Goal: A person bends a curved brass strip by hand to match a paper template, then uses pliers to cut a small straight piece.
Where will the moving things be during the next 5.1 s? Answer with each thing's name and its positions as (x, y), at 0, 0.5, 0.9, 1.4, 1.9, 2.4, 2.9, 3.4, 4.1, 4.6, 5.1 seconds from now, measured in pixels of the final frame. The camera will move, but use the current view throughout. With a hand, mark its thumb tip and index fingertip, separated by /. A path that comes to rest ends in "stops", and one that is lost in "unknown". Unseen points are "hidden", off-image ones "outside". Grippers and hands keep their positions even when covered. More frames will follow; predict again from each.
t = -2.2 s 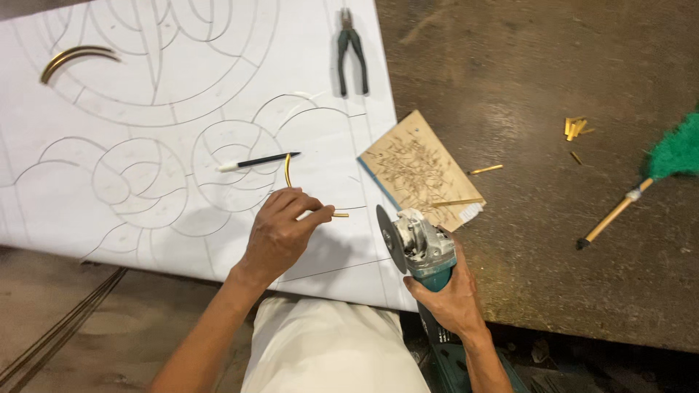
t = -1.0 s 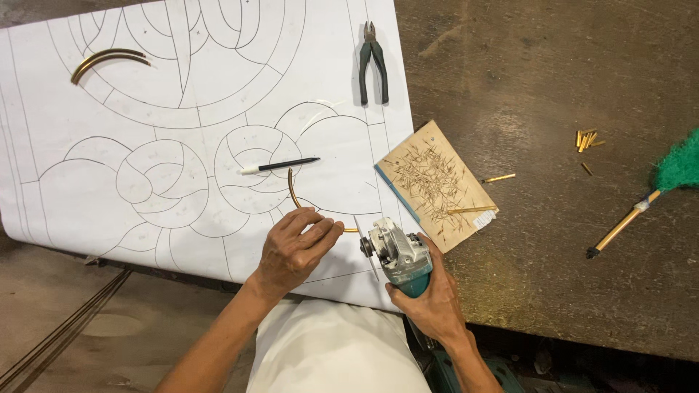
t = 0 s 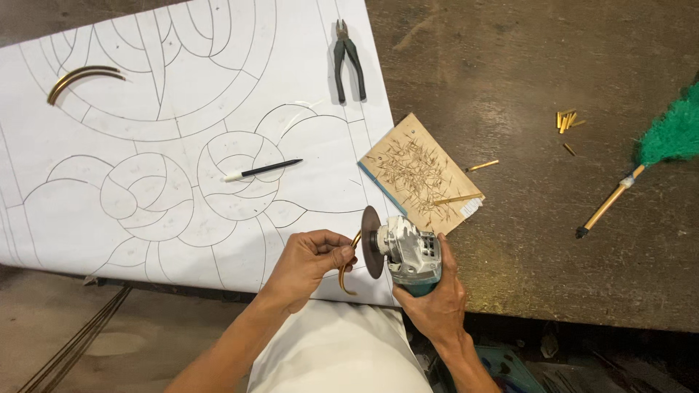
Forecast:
teal angle grinder: (416, 270) (419, 276) (413, 280) (413, 279) (418, 277) (418, 278) (413, 277) (418, 278) (426, 285) (413, 287) (411, 281)
curved brass strip: (343, 264) (310, 225) (307, 228) (314, 233) (317, 230) (324, 251) (329, 259) (312, 228) (299, 223) (322, 208) (326, 209)
left hand: (353, 250)/(354, 250) (335, 231)/(340, 229) (334, 231)/(336, 236) (335, 233)/(337, 240) (330, 227)/(327, 226) (336, 228)/(337, 233) (346, 234)/(340, 247) (309, 205)/(311, 218) (299, 235)/(314, 238) (334, 224)/(334, 232) (337, 227)/(335, 237)
right hand: (398, 286)/(445, 238) (401, 293)/(437, 238) (398, 299)/(427, 241) (398, 298)/(429, 241) (401, 292)/(437, 241) (402, 293)/(437, 242) (399, 296)/(430, 241) (399, 292)/(434, 244) (406, 299)/(439, 251) (396, 303)/(426, 248) (397, 299)/(425, 245)

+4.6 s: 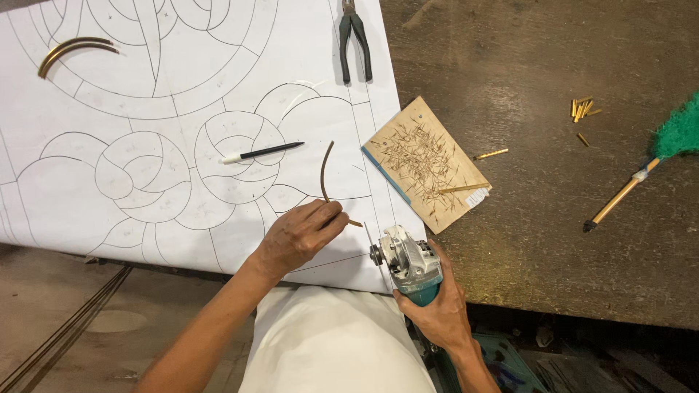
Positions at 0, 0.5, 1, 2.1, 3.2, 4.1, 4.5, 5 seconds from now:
curved brass strip: (325, 194) (330, 196) (332, 194) (333, 197) (331, 195) (369, 270) (337, 227) (324, 220)
left hand: (338, 211)/(337, 220) (341, 215)/(339, 225) (344, 217)/(343, 222) (343, 218)/(343, 224) (327, 212)/(339, 226) (372, 238)/(371, 244) (363, 228)/(344, 240) (340, 229)/(343, 233)
right hand: (399, 293)/(431, 239) (400, 290)/(430, 235) (401, 296)/(426, 241) (399, 294)/(424, 242) (404, 296)/(437, 236) (406, 286)/(460, 246) (408, 287)/(458, 242) (406, 303)/(435, 246)

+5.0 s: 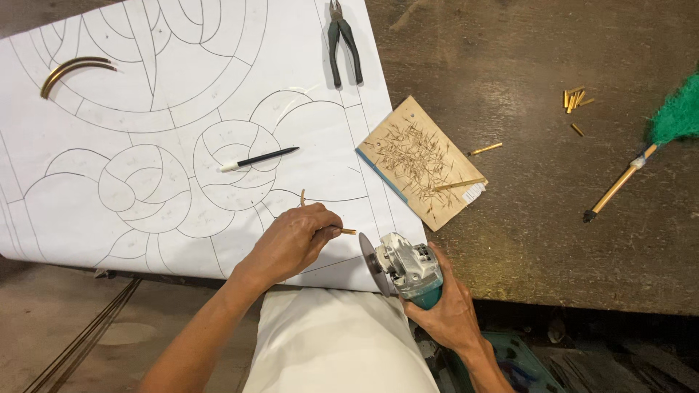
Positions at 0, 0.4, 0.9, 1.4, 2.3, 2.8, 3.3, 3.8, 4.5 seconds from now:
teal angle grinder: (418, 281) (416, 280) (418, 282) (427, 286) (472, 293) (518, 303) (590, 285) (618, 269) (649, 258)
curved brass strip: (317, 222) (318, 224) (318, 221) (312, 201) (197, 63) (190, 63) stops
left hand: (334, 229)/(338, 233) (334, 231)/(341, 235) (338, 235)/(343, 239) (346, 230)/(330, 228) (205, 94)/(213, 95) (399, 192)/(403, 186) (491, 342)/(519, 292) (467, 215)/(471, 199) (481, 145)/(481, 150)
right hand: (404, 300)/(431, 243) (404, 301)/(429, 243) (404, 300)/(430, 243) (409, 301)/(438, 248) (446, 301)/(501, 279) (499, 295)/(548, 271) (563, 284)/(541, 271) (622, 274)/(585, 249) (616, 280)/(590, 266)

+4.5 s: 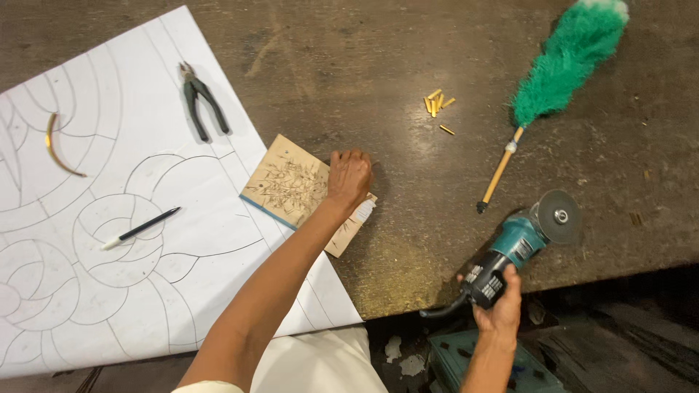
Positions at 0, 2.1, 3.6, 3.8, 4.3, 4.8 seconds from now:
teal angle grinder: (513, 245) hidden (315, 264) stops
dark-handled pliers: (198, 95) (198, 95) (184, 144) (156, 231) (140, 274) (146, 341)
short straight brass piece: hidden outside outside (16, 305) (30, 316) (22, 334)
left hand: (362, 167)/(362, 171) (3, 224)/(2, 231) (5, 317)/outside (26, 313)/(13, 297) (26, 309)/(37, 313) (18, 321)/(25, 330)

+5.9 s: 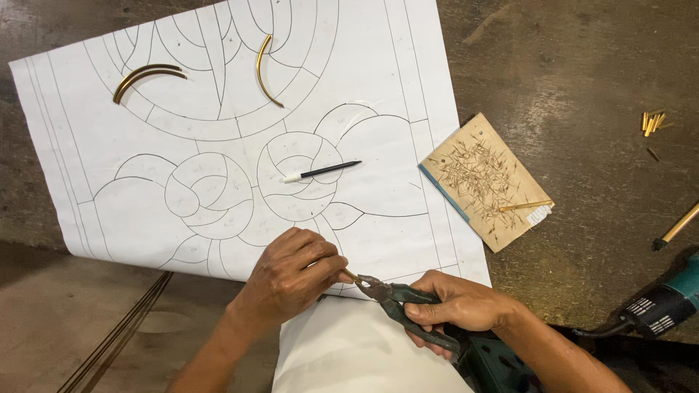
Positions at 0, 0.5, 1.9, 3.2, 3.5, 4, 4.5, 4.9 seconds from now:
dark-handled pliers: (398, 300) (397, 310) (414, 317) (433, 271) (433, 271) (433, 271) (425, 271) (426, 268)
short straight brass piece: (348, 274) (348, 281) (353, 296) (353, 231) stops
longer straight brass piece: (525, 205) (525, 205) (525, 205) (529, 215) (495, 241) (418, 282) (374, 277) (364, 280)
left hand: (354, 271)/(342, 266) (351, 268)/(341, 271) (359, 298)/(349, 285) (440, 244)/(436, 223) (460, 260)/(458, 235) (393, 276)/(393, 268) (379, 283)/(385, 277) (374, 281)/(353, 281)
right hand: (404, 314)/(422, 341) (398, 320)/(421, 355) (416, 330)/(444, 357) (531, 221)/(536, 215) (503, 250)/(505, 250) (450, 294)/(447, 287) (409, 281)/(433, 251) (428, 279)/(428, 270)

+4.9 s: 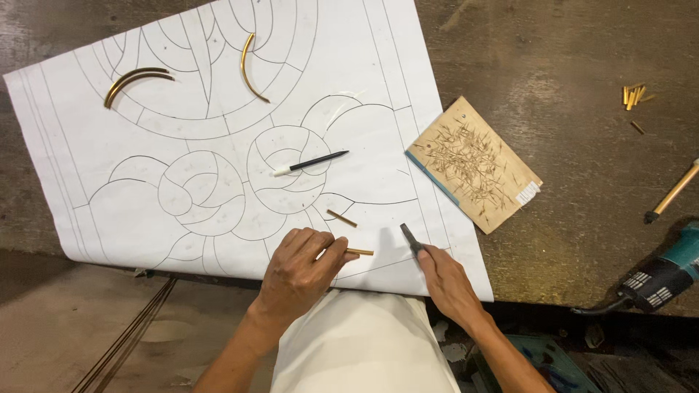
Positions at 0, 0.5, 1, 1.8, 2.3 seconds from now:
dark-handled pliers: (418, 249) (400, 298) (400, 302) (402, 312) (403, 314)
longer straight brass piece: (349, 251) (372, 262) (377, 266) (384, 278) (385, 278)
left hand: (358, 250)/(338, 251) (363, 269)/(337, 261) (363, 273)/(344, 261) (364, 273)/(346, 270) (363, 274)/(349, 272)
right hand: (419, 256)/(420, 249) (413, 313)/(403, 332) (413, 316)/(416, 336) (407, 323)/(429, 352) (406, 325)/(431, 359)

